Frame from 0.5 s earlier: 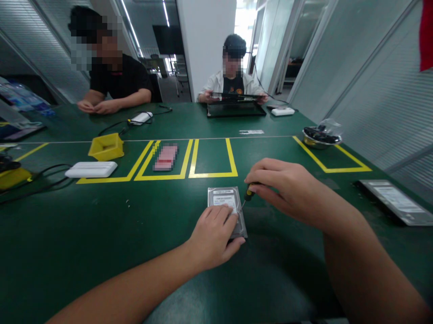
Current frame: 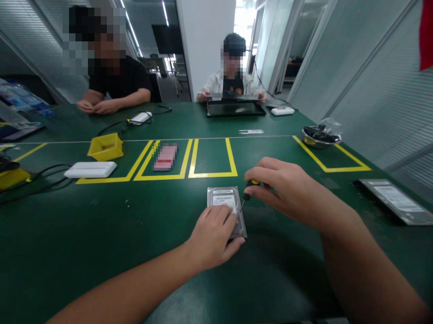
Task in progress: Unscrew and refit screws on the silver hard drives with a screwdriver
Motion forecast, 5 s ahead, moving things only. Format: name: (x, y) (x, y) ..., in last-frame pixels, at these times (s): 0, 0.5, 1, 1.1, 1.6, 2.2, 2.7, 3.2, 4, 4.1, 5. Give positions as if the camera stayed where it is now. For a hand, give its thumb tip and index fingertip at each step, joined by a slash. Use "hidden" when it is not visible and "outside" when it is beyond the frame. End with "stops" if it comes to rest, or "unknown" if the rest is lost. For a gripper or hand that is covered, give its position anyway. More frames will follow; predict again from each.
right hand: (251, 188)/(248, 186) (257, 183)/(246, 185) (255, 184)/(249, 184) (253, 182)/(252, 186) (255, 182)/(251, 182) (259, 184)/(246, 180) (254, 182)/(249, 185) (255, 184)/(246, 184) (262, 182)/(244, 180) (263, 182)/(245, 181) (256, 183)/(245, 180)

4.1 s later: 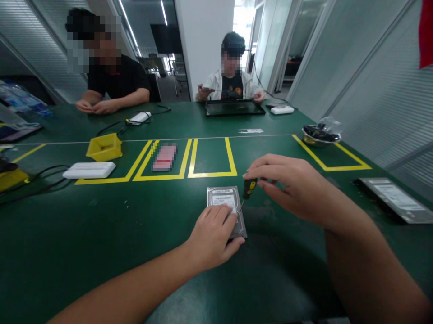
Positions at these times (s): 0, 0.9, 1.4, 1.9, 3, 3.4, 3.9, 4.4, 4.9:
right hand: (263, 181)/(244, 180) (256, 182)/(244, 179) (261, 184)/(247, 183) (253, 183)/(248, 185) (256, 186)/(245, 190) (254, 186)/(250, 179) (256, 184)/(247, 181) (261, 182)/(245, 182) (265, 182)/(250, 181)

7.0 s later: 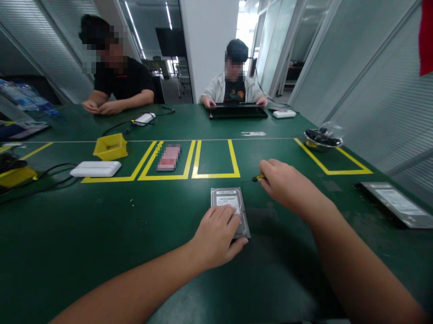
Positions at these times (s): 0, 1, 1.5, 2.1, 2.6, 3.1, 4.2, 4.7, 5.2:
black and yellow screwdriver: (258, 178) (265, 195) (264, 193) (268, 192) stops
left hand: (246, 240)/(242, 221) (246, 242)/(242, 222) (246, 243)/(242, 222) (248, 244)/(244, 224) (249, 250)/(245, 223) (196, 212)/(195, 185) (133, 207)/(132, 206) (135, 203)/(133, 208) (151, 202)/(150, 200)
right hand: (262, 178)/(263, 176) (266, 199)/(261, 189) (262, 203)/(260, 198) (262, 205)/(261, 207) (259, 207)/(257, 210) stops

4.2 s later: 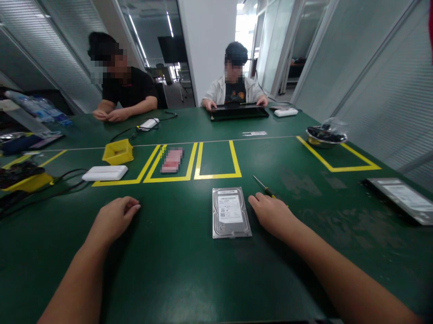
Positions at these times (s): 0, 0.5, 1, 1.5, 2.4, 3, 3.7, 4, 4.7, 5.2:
small silver screw: hidden hidden hidden (214, 213) (212, 222) hidden hidden hidden hidden hidden
left hand: (138, 207)/(137, 206) (139, 202)/(138, 207) (154, 201)/(153, 199) (211, 211)/(213, 214) (209, 223)/(212, 225) (212, 225)/(213, 229) (215, 231)/(215, 236) (214, 233)/(215, 237) stops

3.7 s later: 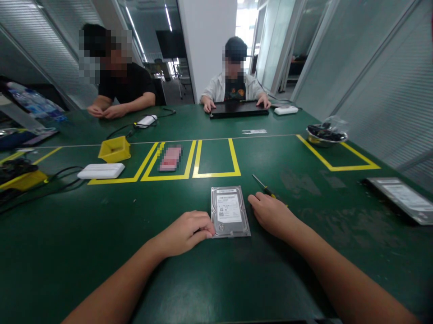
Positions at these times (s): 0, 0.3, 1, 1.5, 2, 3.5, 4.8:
black and yellow screwdriver: (267, 190) (267, 190) (267, 190) (267, 190) (267, 190) (264, 182) (210, 217)
left hand: (213, 233)/(213, 238) (212, 235)/(213, 239) (214, 237)/(213, 238) (213, 238)/(214, 240) (210, 237)/(213, 240) (208, 245)/(208, 243) (207, 242)/(207, 238)
right hand: (255, 206)/(252, 207) (256, 206)/(253, 207) (255, 206)/(252, 207) (254, 206)/(252, 207) (254, 206)/(253, 207) (267, 185)/(272, 163) (208, 227)/(205, 211)

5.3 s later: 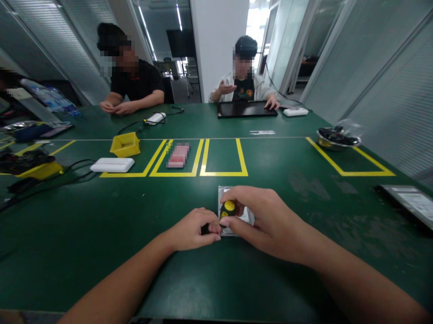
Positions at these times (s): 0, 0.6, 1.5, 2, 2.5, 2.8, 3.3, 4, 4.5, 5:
black and yellow screwdriver: (227, 212) (225, 213) (221, 220) (223, 219) (219, 225) (222, 222) (222, 221) (222, 221) stops
right hand: (226, 221)/(222, 209) (224, 222)/(222, 211) (230, 225)/(215, 219) (227, 225)/(217, 221) (231, 225)/(216, 227) (232, 222)/(216, 220) (231, 222)/(218, 221) (228, 222)/(217, 217) (234, 223)/(211, 223) (230, 226)/(215, 226)

